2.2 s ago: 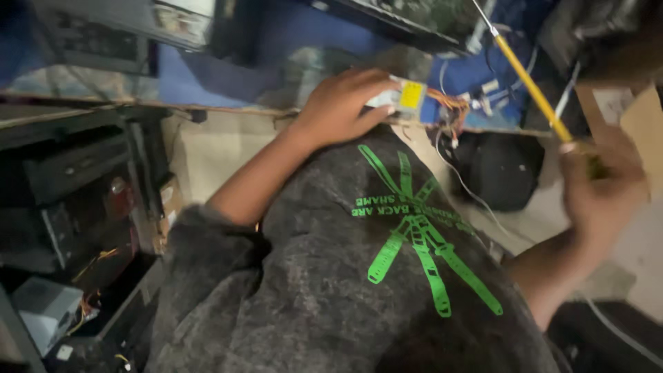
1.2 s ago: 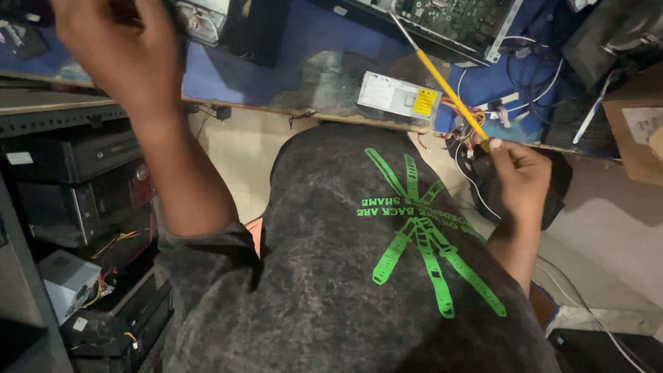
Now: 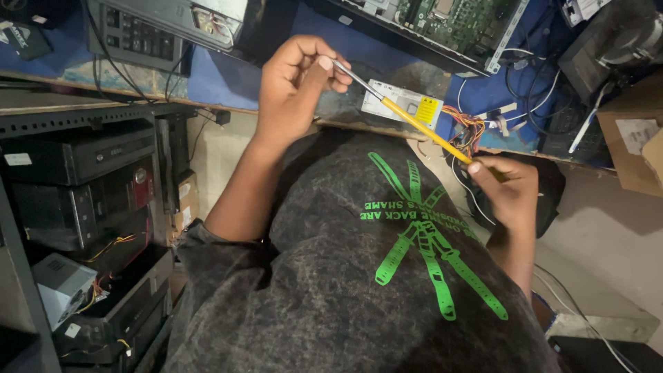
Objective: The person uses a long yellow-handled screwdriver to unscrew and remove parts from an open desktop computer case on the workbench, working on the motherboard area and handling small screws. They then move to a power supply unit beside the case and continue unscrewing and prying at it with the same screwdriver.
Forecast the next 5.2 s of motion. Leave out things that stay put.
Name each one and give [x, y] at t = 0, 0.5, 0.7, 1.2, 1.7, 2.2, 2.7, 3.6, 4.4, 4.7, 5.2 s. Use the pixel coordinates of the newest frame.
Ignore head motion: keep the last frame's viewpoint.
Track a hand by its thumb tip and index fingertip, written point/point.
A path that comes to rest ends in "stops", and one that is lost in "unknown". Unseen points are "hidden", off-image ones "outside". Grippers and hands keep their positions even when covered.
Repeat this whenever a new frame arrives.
long yellow screwdriver: [425, 130] [428, 133] [426, 133] [436, 131] [442, 134] [459, 127] [442, 114] [425, 72] [414, 100] [418, 105] [428, 94]
small metal screw: [333, 61] [343, 64] [343, 63] [364, 54] [383, 58] [409, 56] [411, 41] hidden [349, 43] [361, 51] [357, 51]
left hand: [327, 59]/[332, 55] [338, 63]/[345, 61] [339, 64]/[348, 58] [361, 123]/[369, 69] [367, 119]/[374, 78] [384, 120]/[380, 73] [388, 111]/[388, 64] [386, 113]/[388, 63] [374, 82]/[368, 43] [354, 52]/[364, 45] [355, 45]/[363, 44]
right hand: [472, 167]/[472, 163] [474, 168]/[467, 170] [472, 170]/[463, 173] [477, 170]/[466, 175] [479, 175]/[469, 180] [489, 169]/[482, 176] [466, 159]/[453, 169] [434, 103]/[439, 111] [434, 125]/[438, 136] [441, 136]/[444, 146] [451, 122]/[460, 119]

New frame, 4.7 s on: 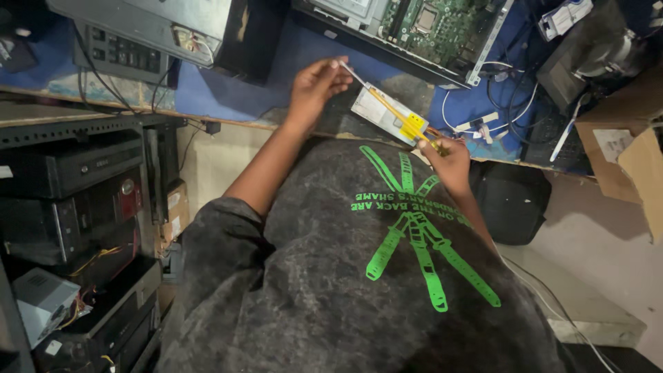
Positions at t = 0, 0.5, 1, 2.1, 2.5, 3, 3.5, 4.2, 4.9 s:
long yellow screwdriver: [394, 112] [401, 102] [393, 90] [393, 102] [399, 94] stops
left hand: [334, 64]/[344, 57] [336, 57]/[343, 56] [325, 45]/[331, 50] [322, 97]/[327, 86] [360, 128]/[356, 94] [369, 114]/[368, 97] [379, 129]/[373, 86] [369, 125]/[374, 88] [379, 131]/[379, 78]
right hand: [422, 143]/[425, 153] [430, 129]/[439, 126] [415, 107]/[419, 97] [418, 114]/[424, 103] [371, 131]/[381, 85] [379, 134]/[379, 83] [377, 126]/[387, 76] [376, 138]/[380, 87] [383, 150]/[393, 100]

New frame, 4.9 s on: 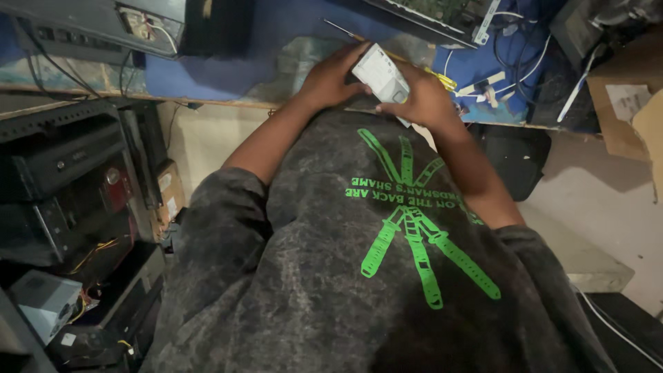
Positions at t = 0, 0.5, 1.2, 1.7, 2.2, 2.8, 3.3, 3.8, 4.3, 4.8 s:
silver power supply unit with yellow label: [388, 84] [389, 87] [386, 91] [386, 90] [383, 95] [378, 101] [380, 98] [375, 94] [377, 93] [381, 88]
left hand: [374, 92]/[373, 33] [363, 79]/[365, 43] [363, 102]/[381, 43] [366, 102]/[385, 39] [367, 104]/[382, 50] [359, 114]/[361, 68] [368, 111]/[365, 64] [368, 104]/[368, 55] [373, 100]/[371, 48] [373, 98]/[371, 38]
right hand: [379, 112]/[388, 58] [380, 122]/[399, 70] [379, 123]/[401, 87] [378, 113]/[400, 86] [378, 118]/[391, 88] [345, 36]/[344, 26] [328, 15]/[328, 11] [361, 91]/[363, 85] [357, 86]/[363, 80] [357, 78]/[364, 68]

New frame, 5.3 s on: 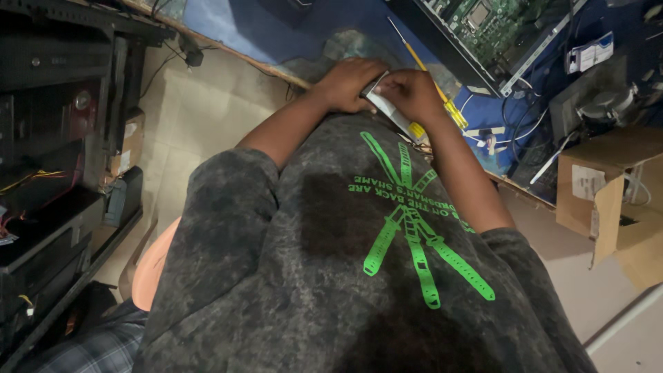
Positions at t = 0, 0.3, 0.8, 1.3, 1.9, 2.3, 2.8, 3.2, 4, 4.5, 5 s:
long yellow screwdriver: [427, 74] [427, 74] [427, 74] [427, 74] [427, 74] [426, 79] [479, 90] [513, 137] [436, 134] [429, 129] [422, 133]
left hand: [381, 114]/[397, 63] [380, 114]/[397, 63] [380, 115]/[397, 63] [377, 115]/[394, 65] [373, 114]/[389, 63] [368, 112]/[384, 64] [368, 112]/[382, 65] [371, 110]/[387, 65] [377, 110]/[393, 61] stops
right hand: [378, 91]/[379, 87] [380, 90]/[380, 84] [377, 91]/[381, 85] [374, 92]/[380, 86] [412, 80]/[411, 71] [432, 106]/[440, 100] [499, 120]/[509, 114] [551, 149]/[591, 143] [484, 142]/[513, 136] [471, 137]/[499, 132] [457, 144]/[492, 134]

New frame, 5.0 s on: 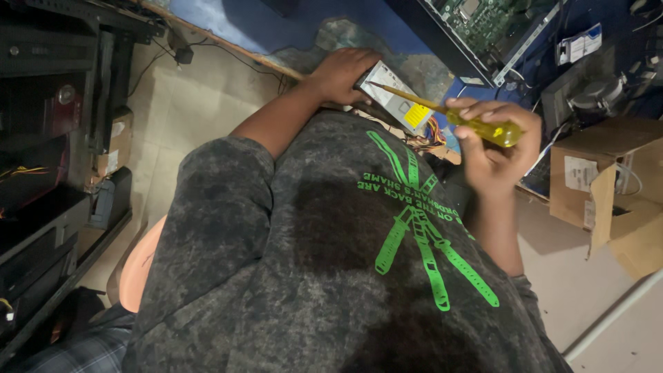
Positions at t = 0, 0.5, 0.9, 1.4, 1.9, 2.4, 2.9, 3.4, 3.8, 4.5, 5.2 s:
long yellow screwdriver: [426, 104] [420, 102] [427, 109] [428, 105] [425, 103] [424, 104] [416, 108] [412, 107] [414, 108] [421, 110] [429, 112]
right hand: [456, 128]/[491, 117] [426, 140]/[460, 123] [464, 140]/[507, 129] [460, 133]/[501, 122] [456, 132]/[498, 120] [454, 132]/[495, 119] [442, 136]/[484, 122] [437, 138]/[478, 121] [440, 138]/[482, 122] [451, 137]/[494, 121] [462, 138]/[508, 129]

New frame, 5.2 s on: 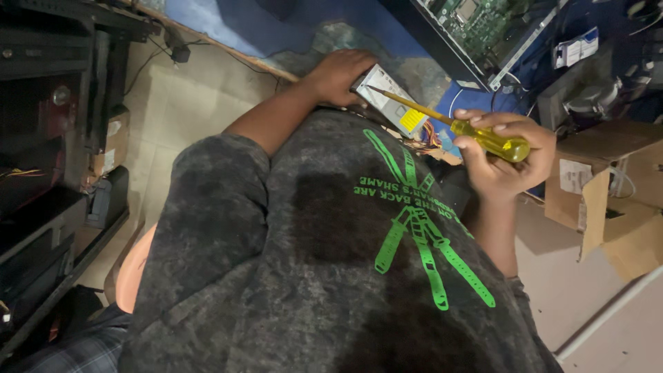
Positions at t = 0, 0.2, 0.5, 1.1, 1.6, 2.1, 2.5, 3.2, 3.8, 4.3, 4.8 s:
long yellow screwdriver: [427, 112] [429, 115] [435, 119] [449, 125] [450, 124] [455, 127] [464, 124] [470, 111] [464, 101] [467, 93] [455, 119]
silver power supply unit with yellow label: [392, 99] [392, 102] [393, 104] [409, 105] [409, 99] [409, 99] [409, 99] [409, 99] [409, 99] [409, 99] [397, 84]
left hand: [369, 107]/[385, 57] [368, 106]/[385, 57] [365, 109]/[381, 60] [357, 90]/[371, 64] [361, 84]/[368, 74] [366, 81]/[371, 76] [362, 65]/[368, 61] [351, 58]/[356, 52] [342, 67]/[348, 53] [287, 83]/[298, 31] [315, 92]/[338, 59]
right hand: [458, 137]/[504, 129] [462, 139]/[508, 132] [471, 145]/[515, 139] [496, 166]/[541, 156] [504, 169]/[554, 162] [516, 174]/[564, 168] [541, 179]/[586, 176] [569, 157]/[602, 156] [571, 126]/[588, 128] [573, 114]/[585, 113] [552, 148]/[570, 153]

